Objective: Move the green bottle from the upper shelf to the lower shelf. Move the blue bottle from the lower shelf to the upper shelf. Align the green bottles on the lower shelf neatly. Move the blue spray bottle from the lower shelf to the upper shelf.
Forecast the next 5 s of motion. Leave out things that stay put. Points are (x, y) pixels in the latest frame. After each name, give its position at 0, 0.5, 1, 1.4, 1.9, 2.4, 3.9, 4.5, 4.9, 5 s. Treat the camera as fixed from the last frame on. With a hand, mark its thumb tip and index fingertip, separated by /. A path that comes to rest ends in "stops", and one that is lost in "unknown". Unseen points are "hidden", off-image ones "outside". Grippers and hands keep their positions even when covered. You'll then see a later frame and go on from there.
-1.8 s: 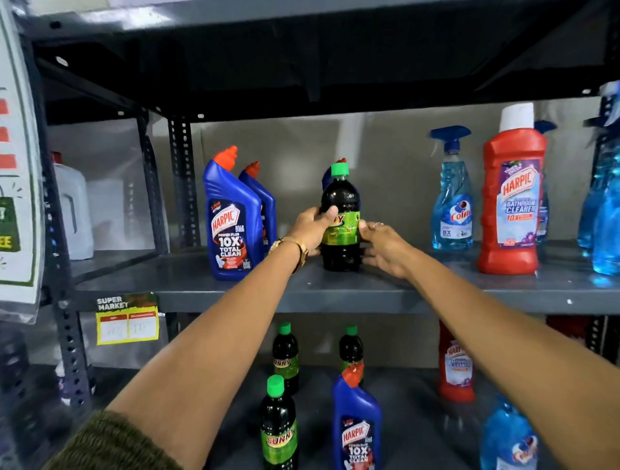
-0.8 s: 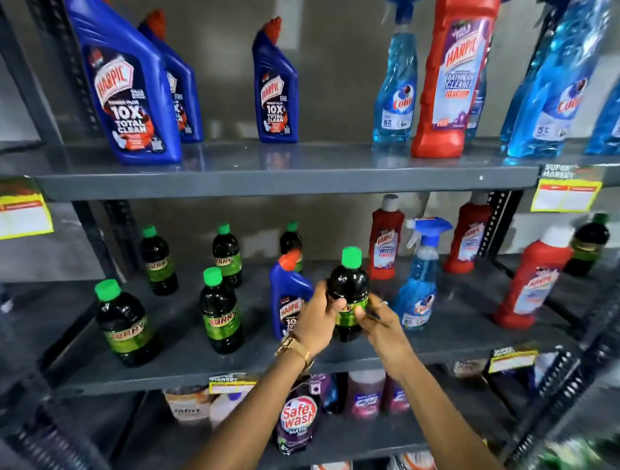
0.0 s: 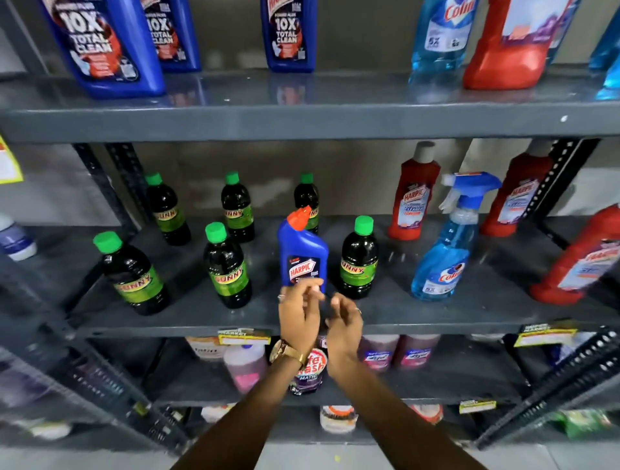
dark bottle with green cap and label: (359, 260) (359, 260) (359, 260) (359, 260) (359, 260) (359, 260) (310, 263) stops
blue Harpic toilet cleaner bottle: (302, 256) (304, 269) (315, 63) outside outside outside outside stops
blue Colin spray bottle: (449, 246) (449, 246) (449, 246) (449, 246) (449, 246) (449, 246) (449, 246) (449, 246) (518, 250) (525, 260)
left hand: (316, 287)/(322, 284) (294, 279)/(289, 277) (278, 98)/(285, 92) outside outside outside (301, 278)/(296, 265) (386, 280)/(377, 254) (445, 279)/(425, 260) (436, 291)/(427, 270)
right hand: (334, 303)/(334, 298) (317, 284)/(327, 270) (344, 123)/(374, 70) outside outside (301, 16)/outside (316, 281)/(319, 266) (437, 264)/(454, 256) (460, 275)/(460, 263) (463, 282)/(462, 267)

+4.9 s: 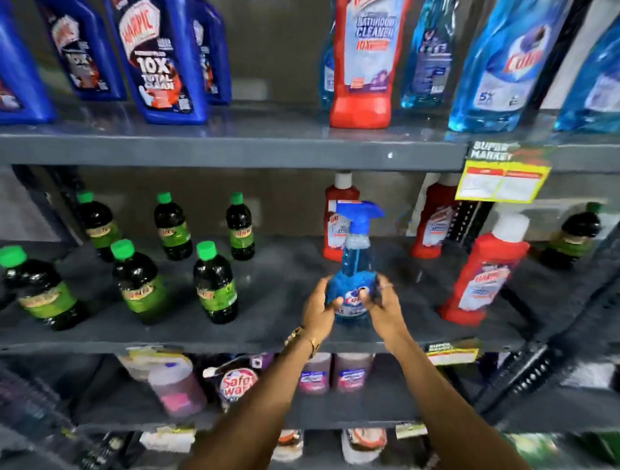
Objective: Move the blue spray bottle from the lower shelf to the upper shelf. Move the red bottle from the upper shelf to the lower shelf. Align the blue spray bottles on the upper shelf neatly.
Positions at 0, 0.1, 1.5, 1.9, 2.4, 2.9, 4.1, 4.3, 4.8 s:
blue Colin spray bottle: (354, 270) (352, 277) (271, 13) outside stops
red Harpic bathroom cleaner bottle: (368, 44) (368, 44) (368, 44) (368, 44) outside (420, 146) (359, 270) stops
left hand: (345, 299)/(334, 280) (336, 311)/(332, 290) (248, 55)/(244, 37) (330, 1)/outside (376, 1)/(363, 11) (390, 192)/(383, 172) (347, 284)/(339, 274) (339, 285)/(322, 266) (295, 39)/(263, 5)
right hand: (362, 295)/(367, 284) (359, 301)/(363, 288) (294, 52)/(308, 23) outside outside/(385, 8) (426, 188)/(417, 170) (359, 286)/(362, 274) (370, 296)/(384, 280) (354, 39)/(363, 30)

